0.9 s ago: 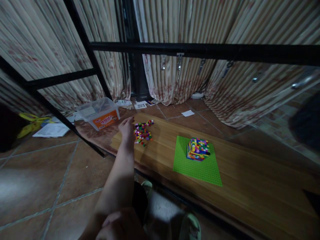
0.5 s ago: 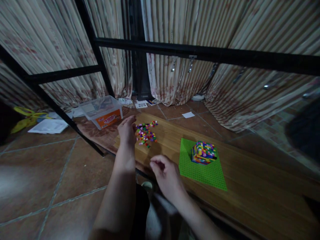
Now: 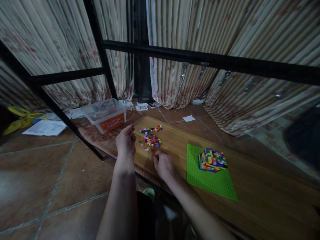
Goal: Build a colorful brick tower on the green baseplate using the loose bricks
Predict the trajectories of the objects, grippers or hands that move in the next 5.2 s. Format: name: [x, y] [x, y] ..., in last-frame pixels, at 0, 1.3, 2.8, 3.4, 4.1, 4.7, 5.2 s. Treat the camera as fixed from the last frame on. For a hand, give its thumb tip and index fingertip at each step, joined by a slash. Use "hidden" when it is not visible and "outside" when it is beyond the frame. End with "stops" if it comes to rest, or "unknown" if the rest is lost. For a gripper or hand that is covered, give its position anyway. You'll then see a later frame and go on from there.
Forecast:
left hand: [134, 127]/[133, 127] [216, 167]/[214, 143] [212, 148]/[209, 146] [209, 152]/[212, 152] [207, 152]/[210, 153] [199, 148]/[201, 150] [177, 147]/[179, 149]
right hand: [156, 157]/[154, 158] [217, 164]/[214, 161] [228, 155]/[219, 149] [217, 154]/[209, 150] [214, 154]/[206, 151] [220, 144]/[215, 141] [167, 132]/[161, 129]

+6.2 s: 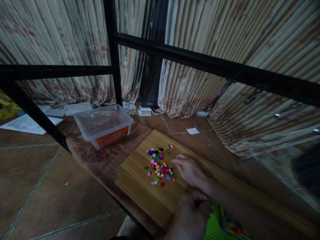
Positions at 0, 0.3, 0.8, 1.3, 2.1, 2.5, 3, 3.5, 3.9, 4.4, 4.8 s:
left hand: [210, 204]/[212, 208] [208, 202]/[210, 206] [209, 205]/[212, 208] [210, 207]/[213, 210] [211, 213]/[219, 216] [210, 213]/[218, 217] [210, 214]/[219, 218] [210, 216]/[220, 219] [212, 217]/[223, 217] [215, 221]/[225, 223] [210, 215]/[222, 214]
right hand: [176, 162]/[170, 162] [174, 149]/[170, 145] [172, 155]/[168, 156] [174, 151]/[170, 149] [173, 161]/[171, 158] [171, 158]/[168, 158] [164, 159]/[159, 158] [162, 155]/[158, 155] [167, 163]/[160, 162] [172, 170]/[163, 171] [157, 166]/[153, 164]

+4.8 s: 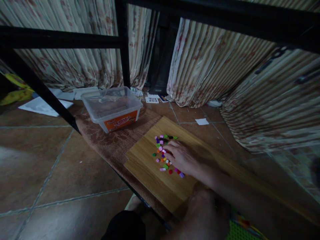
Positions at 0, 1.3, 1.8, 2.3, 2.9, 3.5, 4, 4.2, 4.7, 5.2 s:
small orange brick: hidden [187, 140] [295, 206] [262, 195] hidden hidden hidden hidden hidden hidden
left hand: [223, 206]/[236, 207] [236, 224]/[243, 232] [230, 197]/[231, 196] [253, 195]/[254, 192] [271, 198]/[264, 201] [268, 197]/[264, 201] [268, 199]/[264, 203] [254, 187]/[247, 189] [191, 142]/[188, 145] [194, 147]/[190, 147]
right hand: [165, 153]/[162, 151] [187, 143]/[184, 142] [297, 215]/[287, 203] [268, 200]/[263, 181] [269, 200]/[269, 177] [268, 200]/[264, 182] [267, 201]/[262, 184] [290, 203]/[282, 188] [198, 183]/[192, 176] [190, 175]/[186, 173]

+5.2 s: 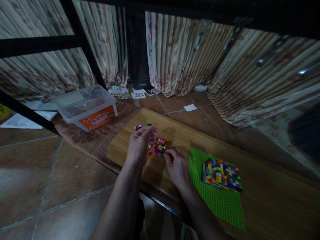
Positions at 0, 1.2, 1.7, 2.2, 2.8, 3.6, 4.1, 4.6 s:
small orange brick: [165, 152] [222, 159] [224, 160] hidden hidden hidden hidden hidden
small purple brick: hidden hidden hidden hidden hidden [158, 153] [175, 147] [233, 157]
left hand: [156, 127]/[156, 129] [219, 160]/[224, 157] [221, 162]/[232, 160] [217, 166]/[229, 160] [205, 154]/[209, 140] [148, 126]/[144, 122] [166, 131]/[164, 128] [208, 157]/[215, 151]
right hand: [166, 154]/[163, 153] [227, 162]/[223, 158] [225, 162]/[221, 158] [223, 160]/[220, 157] [252, 158]/[252, 152] [159, 156]/[158, 156] [179, 152]/[174, 149] [237, 157]/[231, 157]

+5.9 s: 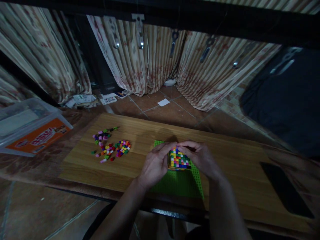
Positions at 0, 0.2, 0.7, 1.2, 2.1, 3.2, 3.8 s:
small green brick: hidden hidden hidden hidden [136, 145] [180, 144] hidden
left hand: [167, 154]/[180, 144] [161, 150]/[168, 136] [117, 133]/[114, 127] [97, 134]/[96, 130] [105, 136]/[106, 132] [173, 153]/[180, 144] [176, 156]/[186, 148]
right hand: [178, 148]/[175, 146] [188, 140]/[184, 136] [145, 153]/[140, 151] [129, 158]/[125, 155] [136, 149]/[136, 145] [182, 149]/[180, 143] [185, 147]/[183, 140]

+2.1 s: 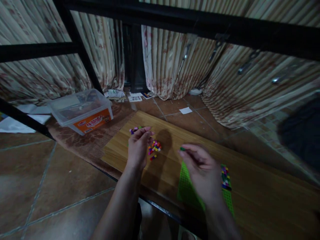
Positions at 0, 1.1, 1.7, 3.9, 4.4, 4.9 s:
small green brick: [182, 149] [221, 159] hidden hidden hidden hidden
small red brick: hidden hidden hidden [151, 159] [170, 153] [224, 152]
left hand: [153, 133]/[151, 129] [215, 166]/[223, 160] [217, 171]/[228, 166] unknown
right hand: [183, 153]/[182, 149] [223, 165]/[222, 158] [229, 165]/[226, 156] [154, 160]/[151, 159] [172, 157]/[168, 152] [228, 158]/[223, 153]

